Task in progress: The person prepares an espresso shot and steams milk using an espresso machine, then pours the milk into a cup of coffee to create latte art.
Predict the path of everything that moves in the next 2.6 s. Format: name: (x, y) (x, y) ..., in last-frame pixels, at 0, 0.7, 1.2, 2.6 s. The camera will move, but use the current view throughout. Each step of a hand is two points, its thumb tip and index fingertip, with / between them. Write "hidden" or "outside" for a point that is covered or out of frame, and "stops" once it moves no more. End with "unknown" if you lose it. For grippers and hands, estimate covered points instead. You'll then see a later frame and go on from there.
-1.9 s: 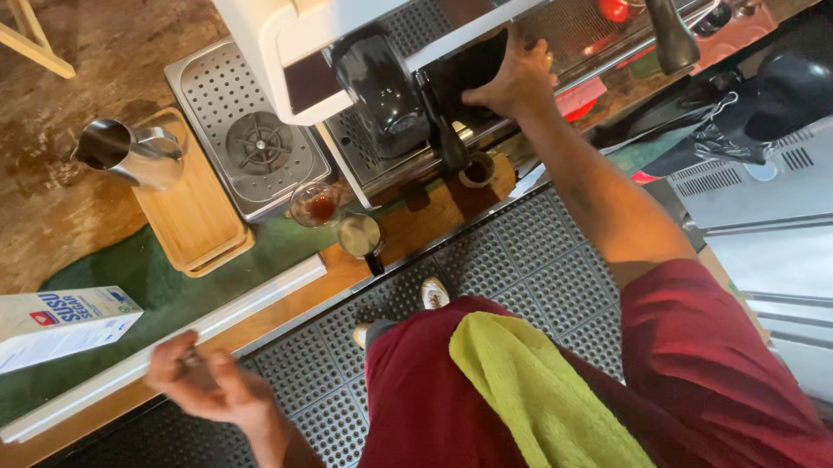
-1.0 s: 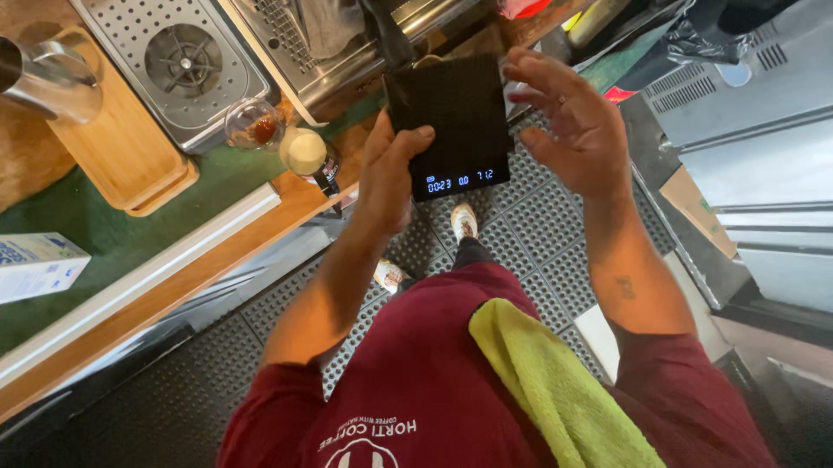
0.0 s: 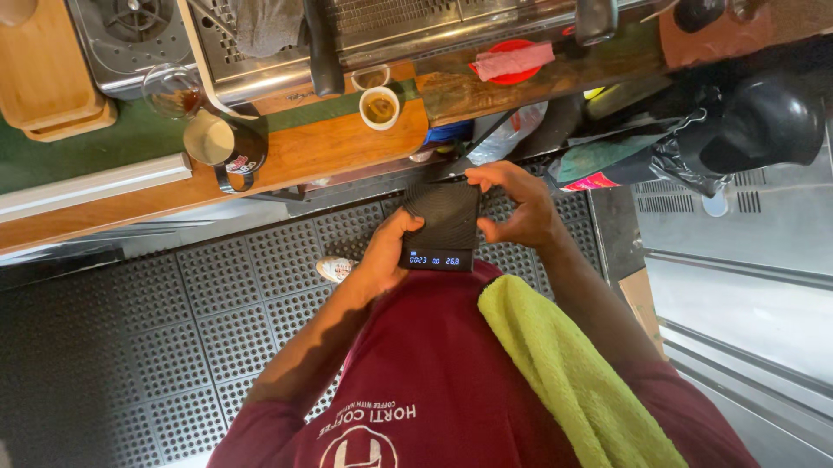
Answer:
black digital coffee scale: (440, 225) (458, 156) (435, 104) hidden
small white espresso cup: (379, 108) (379, 108) (354, 117) (339, 119)
gray rag: (268, 25) (268, 25) (268, 25) outside
left hand: (419, 216)/(437, 208) (402, 147)/(358, 123) (377, 131)/(341, 104) (270, 260)/(267, 238)
right hand: (481, 222)/(471, 174) (478, 164)/(468, 155) (450, 97)/(444, 95) (271, 59)/(252, 15)

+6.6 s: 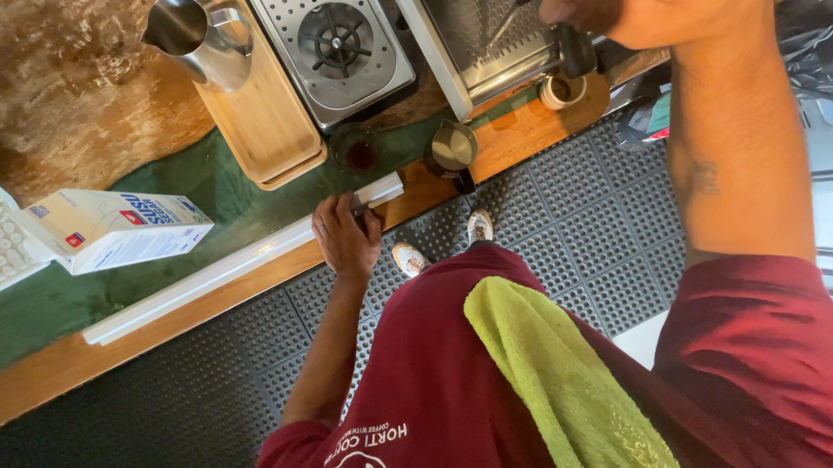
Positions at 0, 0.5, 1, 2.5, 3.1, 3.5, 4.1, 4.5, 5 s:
small black milk pitcher: (450, 149) (460, 143) (463, 154) (429, 88) (429, 95) (426, 75) (423, 59) (424, 58) (428, 65)
metal steam wand: (502, 27) (502, 27) (502, 27) (512, 59) (477, 56) (466, 57) stops
left hand: (367, 211)/(348, 196) (445, 175)/(437, 119) (480, 178)/(446, 125) (443, 142)/(430, 68) (441, 149)/(441, 71) (448, 136)/(443, 51) (449, 128)/(445, 40) stops

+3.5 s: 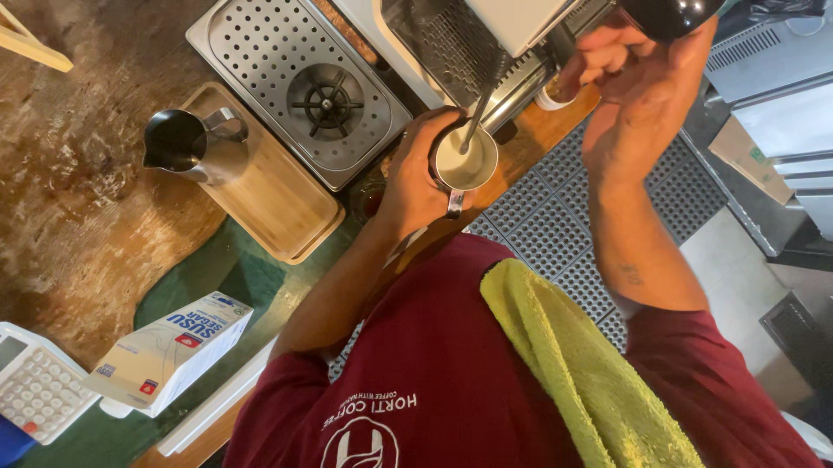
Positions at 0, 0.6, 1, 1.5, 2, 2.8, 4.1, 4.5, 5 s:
black steam knob: (670, 16) (644, 19) (661, 9) (658, 18) (654, 23) (664, 21) stops
right hand: (649, 91)/(650, 20) (606, 55)/outside (602, 49)/outside (598, 54)/outside (589, 65)/outside (604, 55)/outside (603, 54)/outside stops

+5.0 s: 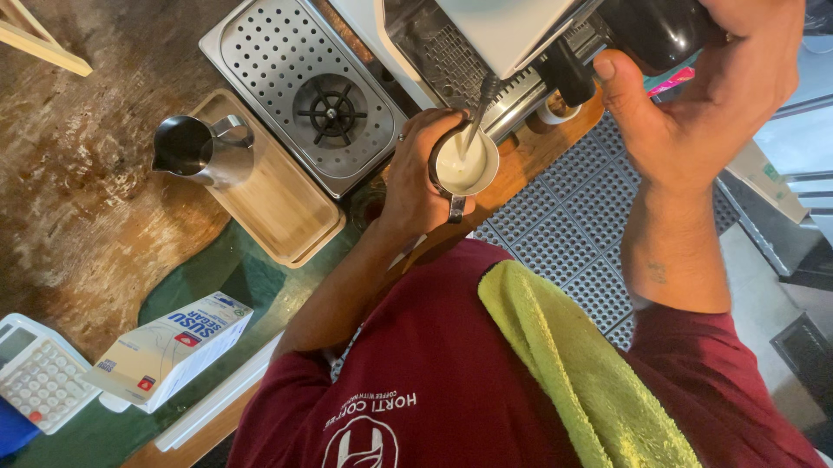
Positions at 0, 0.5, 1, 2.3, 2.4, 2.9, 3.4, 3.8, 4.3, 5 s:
right hand: (597, 61)/outside (599, 62)/(690, 4) (604, 66)/(690, 8) (604, 72)/(690, 14) (605, 71)/(690, 14) (604, 73)/(693, 12) (603, 71)/(690, 11) (613, 77)/(695, 11) (612, 77)/(694, 8) (625, 67)/(674, 13)

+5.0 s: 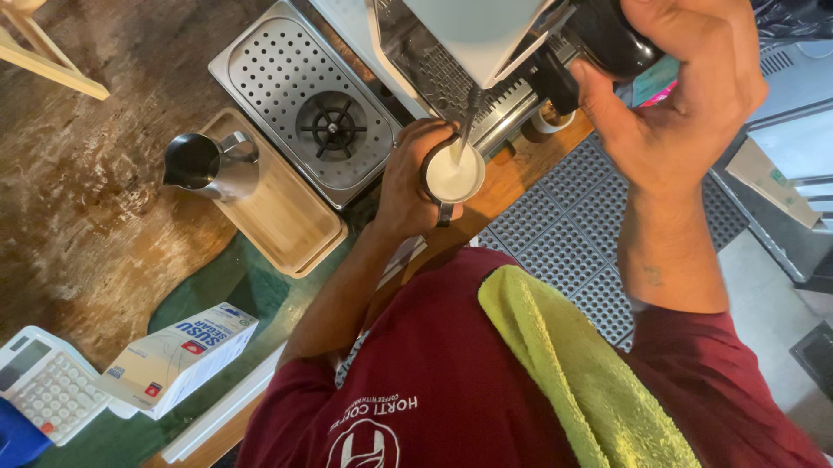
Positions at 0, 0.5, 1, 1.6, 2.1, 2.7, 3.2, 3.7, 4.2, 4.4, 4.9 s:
black steam knob: (616, 36) (613, 31) (610, 26) (611, 21) (607, 18) (604, 24) (607, 36) (613, 34) (623, 33) (602, 26) (609, 27)
right hand: (597, 74)/(634, 23) (589, 65)/(629, 27) (598, 65)/(627, 18) (594, 62)/(627, 12) (597, 60)/(631, 11) (598, 66)/(632, 25) (587, 70)/(639, 44) (592, 69)/(639, 34) (590, 46)/(645, 14) outside/(633, 48) (641, 4)/(643, 37)

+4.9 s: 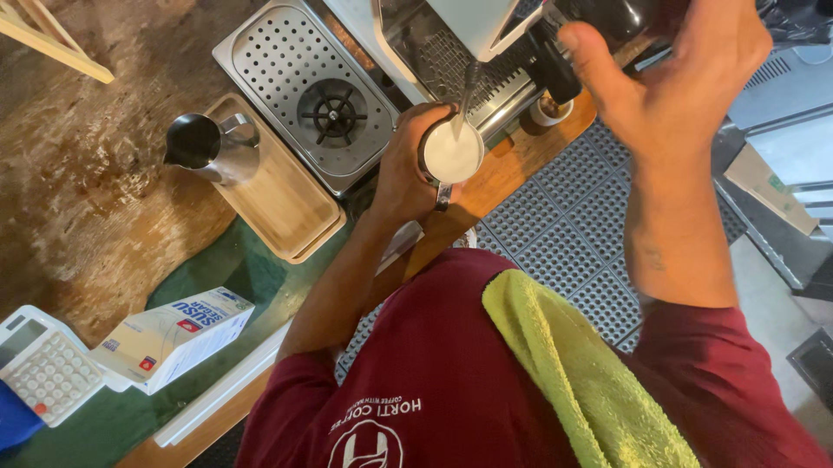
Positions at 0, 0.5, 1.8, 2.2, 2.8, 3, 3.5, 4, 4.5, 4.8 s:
small black milk pitcher: (450, 153) (477, 153) (521, 96) (472, 153) (463, 201) stops
metal steam wand: (465, 99) (465, 99) (465, 99) (465, 99) (465, 99) (468, 73) (479, 59) (488, 48) hidden hidden
black steam knob: (609, 20) (577, 23) (590, 1) (590, 1) hidden hidden hidden hidden hidden hidden
pink cleaning cloth: hidden hidden (675, 2) (622, 38) (505, 118) (456, 131) (465, 120) (472, 105) (505, 75) (490, 88)
left hand: (463, 178)/(447, 110) (464, 182)/(442, 116) (479, 178)/(436, 143) (474, 192)/(428, 167) (461, 231)/(412, 201) (447, 271)/(420, 246) (427, 296)/(419, 283) (417, 296)/(412, 287) (416, 302)/(413, 291) (422, 302)/(418, 292)
right hand: outside/(641, 25) outside/(647, 21) outside unknown

